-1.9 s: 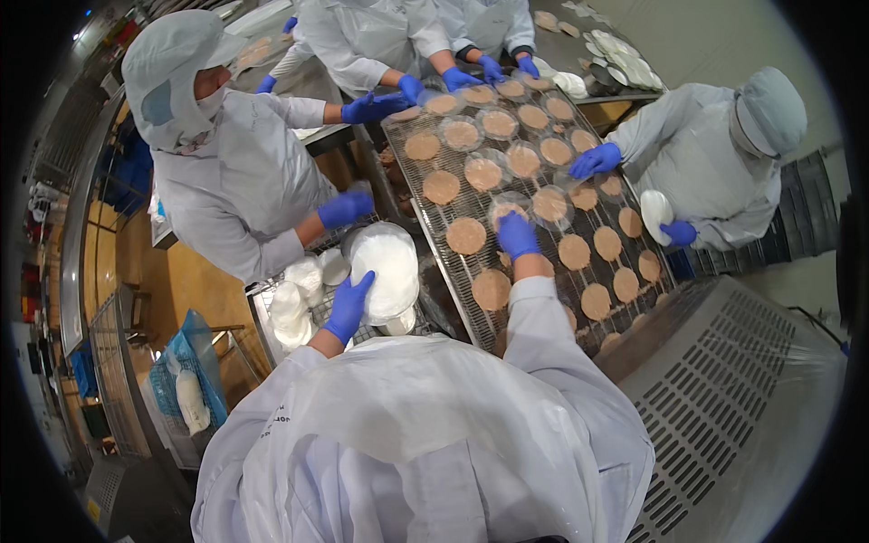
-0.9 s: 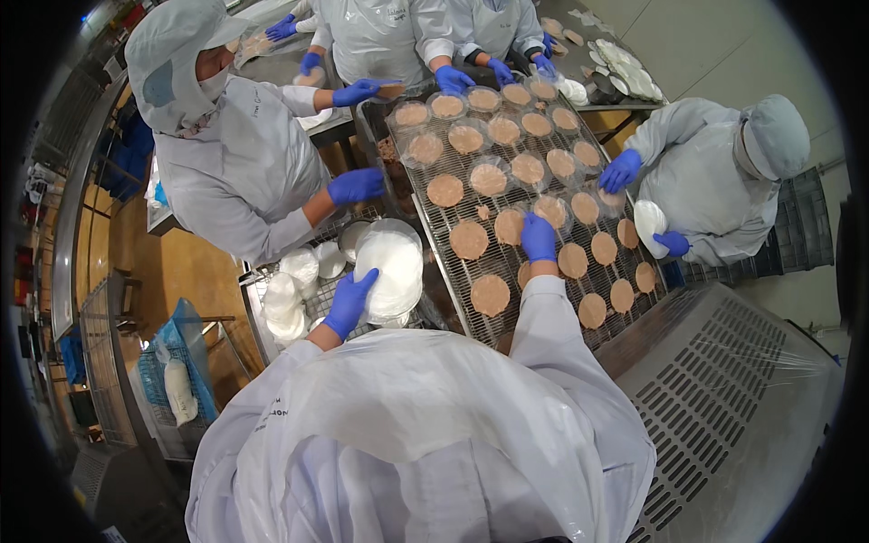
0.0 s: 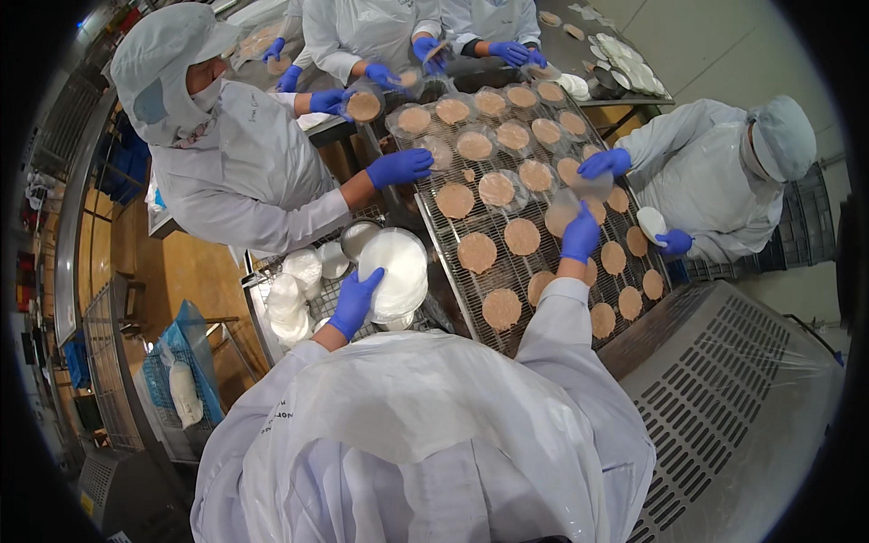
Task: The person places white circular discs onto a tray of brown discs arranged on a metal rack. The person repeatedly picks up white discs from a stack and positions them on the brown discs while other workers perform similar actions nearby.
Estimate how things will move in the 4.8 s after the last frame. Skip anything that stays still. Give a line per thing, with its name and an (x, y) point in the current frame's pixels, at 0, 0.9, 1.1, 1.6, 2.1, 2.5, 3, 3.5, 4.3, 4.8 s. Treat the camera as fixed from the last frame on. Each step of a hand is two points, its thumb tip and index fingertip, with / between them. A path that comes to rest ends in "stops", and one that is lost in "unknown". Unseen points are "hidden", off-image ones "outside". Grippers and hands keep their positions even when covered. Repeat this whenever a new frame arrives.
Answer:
translucent paper disc: (563, 213) (537, 179) (537, 179) (537, 179) (537, 179) (537, 179) (537, 179) hidden hidden hidden
translucent paper disc: hidden (429, 245) (534, 212) (519, 223) (493, 187) (493, 187) (493, 187) (493, 187) (493, 187) hidden
translucent paper disc: hidden hidden hidden hidden (405, 219) (488, 199) (541, 197) (537, 172) stops
translucent paper disc: hidden hidden hidden hidden hidden hidden hidden (442, 223) (509, 204) hidden
right hand: (573, 211)/(574, 202) (446, 223)/(441, 223) (555, 207)/(553, 202) (500, 226)/(508, 215) (426, 238)/(424, 240) (502, 216)/(503, 211) (506, 214)/(512, 194) (458, 222)/(458, 216) (417, 253)/(421, 244) (501, 207)/(493, 212)

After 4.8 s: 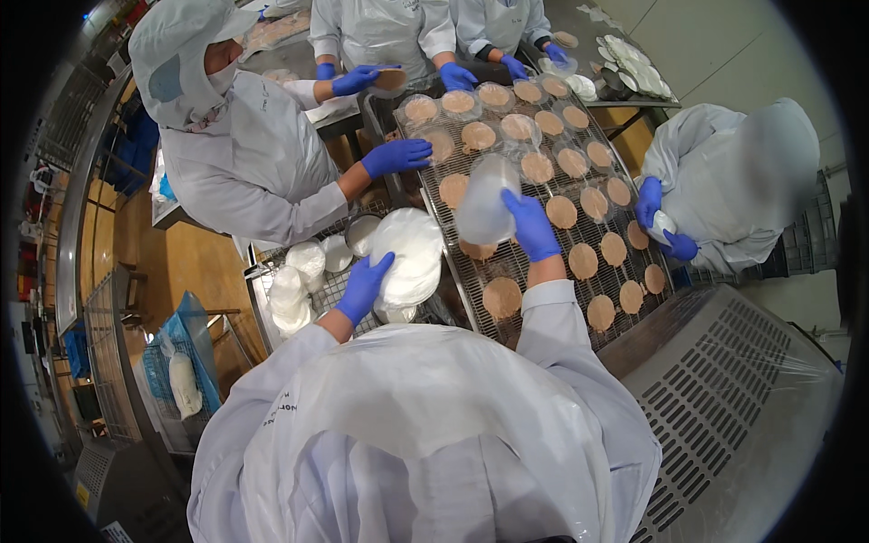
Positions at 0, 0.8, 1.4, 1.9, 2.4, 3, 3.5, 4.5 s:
translucent paper disc: (486, 200) (538, 159) (538, 159) (538, 159) (538, 159) hidden hidden hidden
translucent paper disc: hidden hidden hidden hidden hidden (399, 233) (579, 197) hidden
right hand: (504, 198)/(495, 204) (501, 190)/(501, 181) (549, 184)/(552, 180) (430, 231)/(432, 223) (563, 194)/(565, 187) (427, 236)/(427, 224) (573, 199)/(575, 194) (552, 198)/(552, 197)

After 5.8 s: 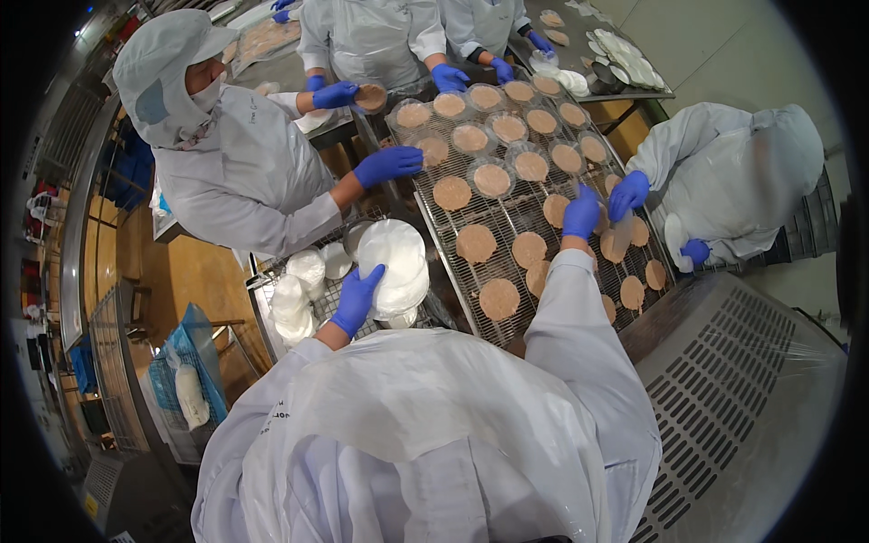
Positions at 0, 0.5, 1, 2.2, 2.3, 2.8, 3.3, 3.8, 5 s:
translucent paper disc: hidden hidden (445, 225) (478, 193) (467, 180) (467, 180) (467, 180) (467, 180) hidden
translucent paper disc: hidden hidden hidden hidden hidden hidden (396, 238) (570, 187) hidden
right hand: (576, 197)/(577, 188) (455, 230)/(453, 218) (468, 213)/(465, 215) (467, 204)/(466, 195) (439, 217)/(438, 214) (540, 181)/(541, 179) (426, 235)/(431, 231) (552, 193)/(553, 187) (530, 205)/(531, 198)

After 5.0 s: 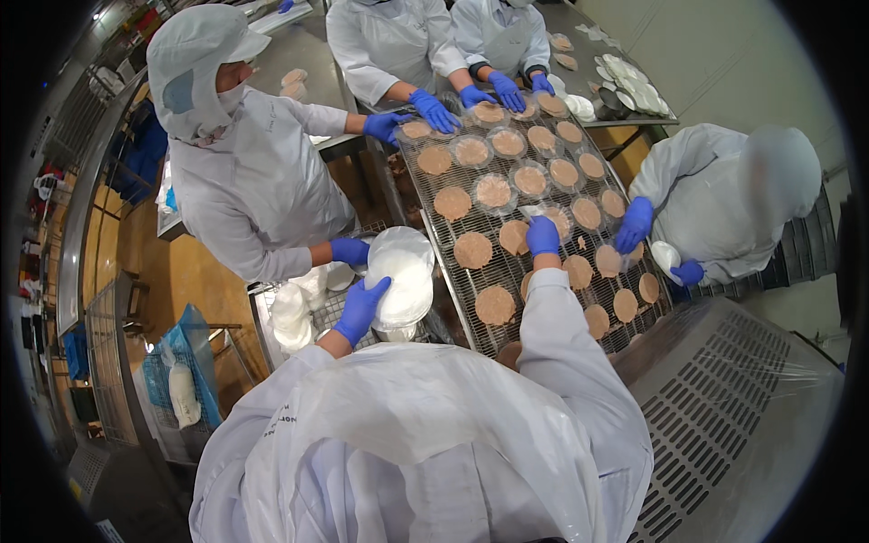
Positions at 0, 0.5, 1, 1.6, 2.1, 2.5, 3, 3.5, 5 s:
translucent paper disc: hidden hidden hidden hidden hidden hidden hidden (418, 238) (542, 214)
left hand: (390, 281)/(390, 277) (386, 283)/(385, 280) (387, 282)/(387, 279) (395, 282)/(395, 281) (385, 282)/(383, 279) (385, 289)/(382, 283) (374, 288)/(372, 288) (402, 267)/(400, 265) (390, 277)/(390, 278)
right hand: (537, 226)/(538, 220) (582, 231)/(583, 228) (505, 246)/(507, 239) (556, 240)/(559, 234) (532, 204)/(531, 201) (526, 199)/(526, 184) (510, 175)/(509, 166) (451, 234)/(452, 231) (525, 224)/(525, 217)

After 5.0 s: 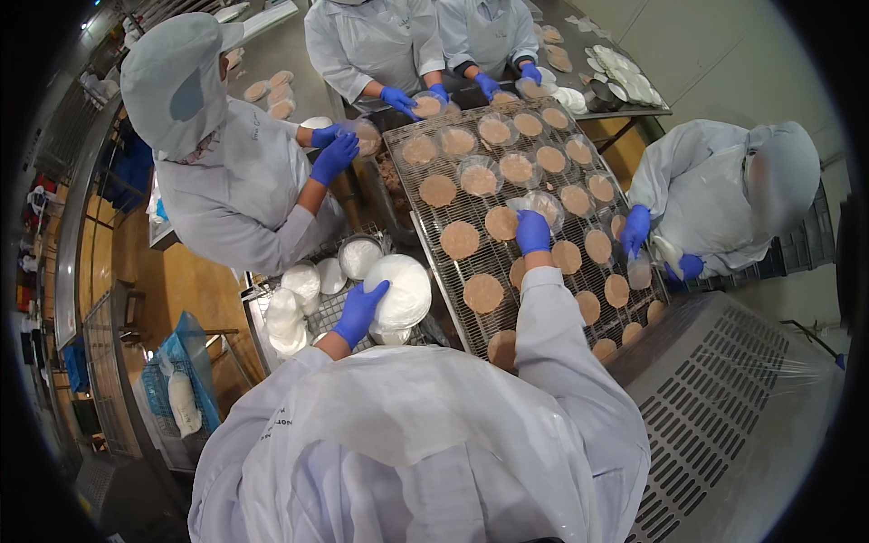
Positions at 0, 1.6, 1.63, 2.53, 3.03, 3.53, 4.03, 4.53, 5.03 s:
stack of white paper discs: (396, 291) (383, 293) (383, 292) (414, 267) (403, 282) (403, 271) (397, 250) (409, 265) (407, 270)
translucent paper disc: hidden hidden hidden hidden hidden (397, 247) (422, 230) (443, 216) (498, 203)
left hand: (385, 281)/(385, 281) (374, 286)/(371, 286) (375, 286)/(370, 286) (402, 260)/(400, 261) (395, 275)/(395, 274) (389, 259)/(391, 255) (389, 247)/(401, 241) (397, 270)/(397, 264) (395, 276)/(395, 271)
right hand: (521, 221)/(521, 214) (491, 154)/(499, 149) (488, 155)/(497, 149) (462, 235)/(460, 230) (557, 223)/(561, 217) (416, 255)/(421, 242) (405, 279)/(398, 262) (464, 222)/(466, 222) (497, 213)/(494, 202)

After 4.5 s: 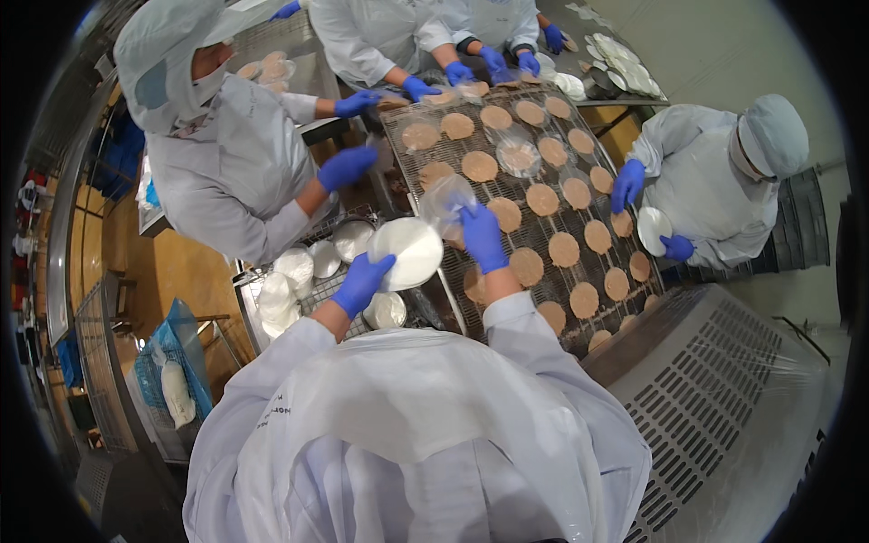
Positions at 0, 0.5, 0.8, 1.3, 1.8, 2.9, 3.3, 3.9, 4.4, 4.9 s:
translucent paper disc: (447, 204) (499, 190) (483, 169) (483, 169) (483, 169) (483, 169) hidden hidden hidden hidden
left hand: (393, 258)/(392, 251) (390, 264)/(389, 258) (397, 251)/(395, 248) (388, 259)/(385, 257) (388, 254)/(388, 254) (390, 267)/(390, 268) (383, 266)/(380, 264) (394, 250)/(392, 245) (381, 267)/(381, 265) (385, 262)/(383, 256)
right hand: (461, 208)/(462, 208) (492, 198)/(489, 187) (447, 224)/(449, 218) (544, 181)/(545, 175) (425, 236)/(428, 230) (567, 212)/(566, 213) (520, 171)/(519, 161) (425, 232)/(430, 226) (556, 199)/(556, 197) (425, 239)/(429, 231)

